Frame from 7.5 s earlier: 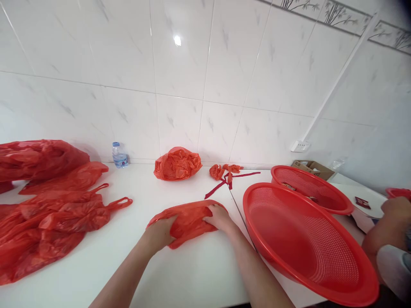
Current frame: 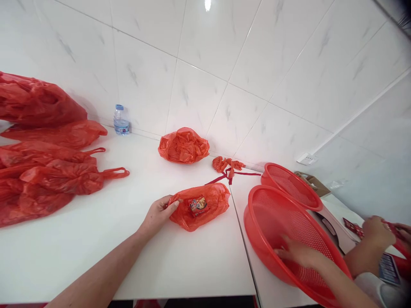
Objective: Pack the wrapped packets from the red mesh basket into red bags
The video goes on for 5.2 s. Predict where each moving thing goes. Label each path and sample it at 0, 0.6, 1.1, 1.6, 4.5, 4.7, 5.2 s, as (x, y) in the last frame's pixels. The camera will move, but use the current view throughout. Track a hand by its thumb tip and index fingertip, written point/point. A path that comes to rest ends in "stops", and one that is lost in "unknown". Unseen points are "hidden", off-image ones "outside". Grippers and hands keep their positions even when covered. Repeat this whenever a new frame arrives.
dark red and white packet: hidden hidden (225, 203) (199, 202) stops
small red wrapped packet: hidden hidden hidden hidden (274, 225) (272, 218) (207, 195)
left hand: (179, 202)/(182, 204) (176, 200)/(181, 196) (177, 202)/(183, 197) (178, 202)/(185, 201) unknown

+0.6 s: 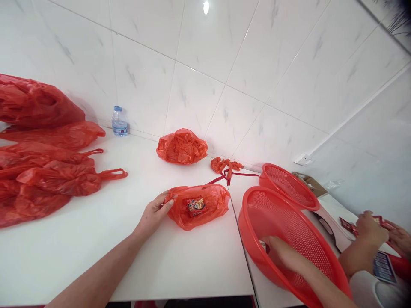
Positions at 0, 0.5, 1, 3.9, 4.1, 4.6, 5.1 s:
dark red and white packet: hidden (223, 204) (198, 203) stops
small red wrapped packet: hidden hidden hidden (272, 225) (269, 217) (206, 195) (195, 194)

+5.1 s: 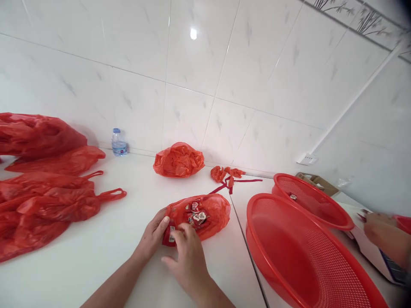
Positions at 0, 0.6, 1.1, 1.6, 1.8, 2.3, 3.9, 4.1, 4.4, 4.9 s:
red plastic bag: (196, 217) (196, 217) (193, 221) (195, 217) (202, 204) (201, 209) (195, 206) (197, 212) (196, 213) (197, 216)
left hand: (171, 217)/(177, 206) (171, 216)/(174, 205) (174, 216)/(175, 205) (175, 212)/(175, 198) (183, 183)/(184, 164) (189, 153)/(193, 134) (180, 196)/(183, 194) (186, 204)/(191, 199) (184, 202)/(185, 199) (184, 206)/(184, 203)
right hand: (172, 252)/(172, 234) (187, 238)/(180, 235) (206, 220)/(203, 211) (224, 220)/(225, 210) (236, 202)/(234, 197) (259, 202)/(257, 199) (287, 201)/(280, 199) unknown

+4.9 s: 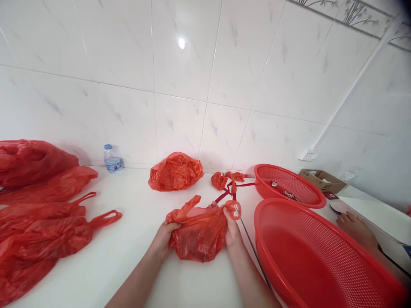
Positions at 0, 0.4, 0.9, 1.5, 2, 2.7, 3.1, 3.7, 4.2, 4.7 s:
red plastic bag: (199, 234) (194, 243) (193, 244) (194, 256) (196, 253) (196, 250) (198, 249) (211, 235) (213, 240) (213, 240)
left hand: (184, 223)/(183, 220) (181, 220)/(180, 217) (181, 225)/(175, 221) (193, 233)/(188, 229) (193, 226)/(196, 226) (193, 226)/(195, 231) (193, 228)/(195, 233) (209, 266)/(210, 276) outside outside
right hand: (236, 208)/(230, 204) (220, 210)/(210, 214) (218, 207)/(212, 224) (192, 228)/(191, 221) (202, 220)/(199, 221) (204, 224)/(199, 218) (209, 218)/(200, 218) (232, 209)/(226, 206) (229, 208)/(227, 204) (228, 209)/(225, 205)

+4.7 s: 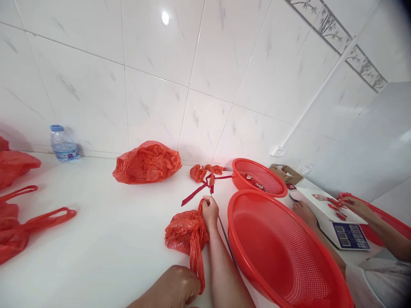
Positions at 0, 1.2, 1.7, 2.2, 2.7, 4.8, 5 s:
red plastic bag: (187, 233) (195, 233) (119, 239) outside outside hidden hidden
left hand: outside/(185, 301) (194, 243)/(200, 214) (87, 252)/(110, 235) outside (42, 234)/(36, 215) (154, 197)/(157, 193) (157, 216)/(145, 197)

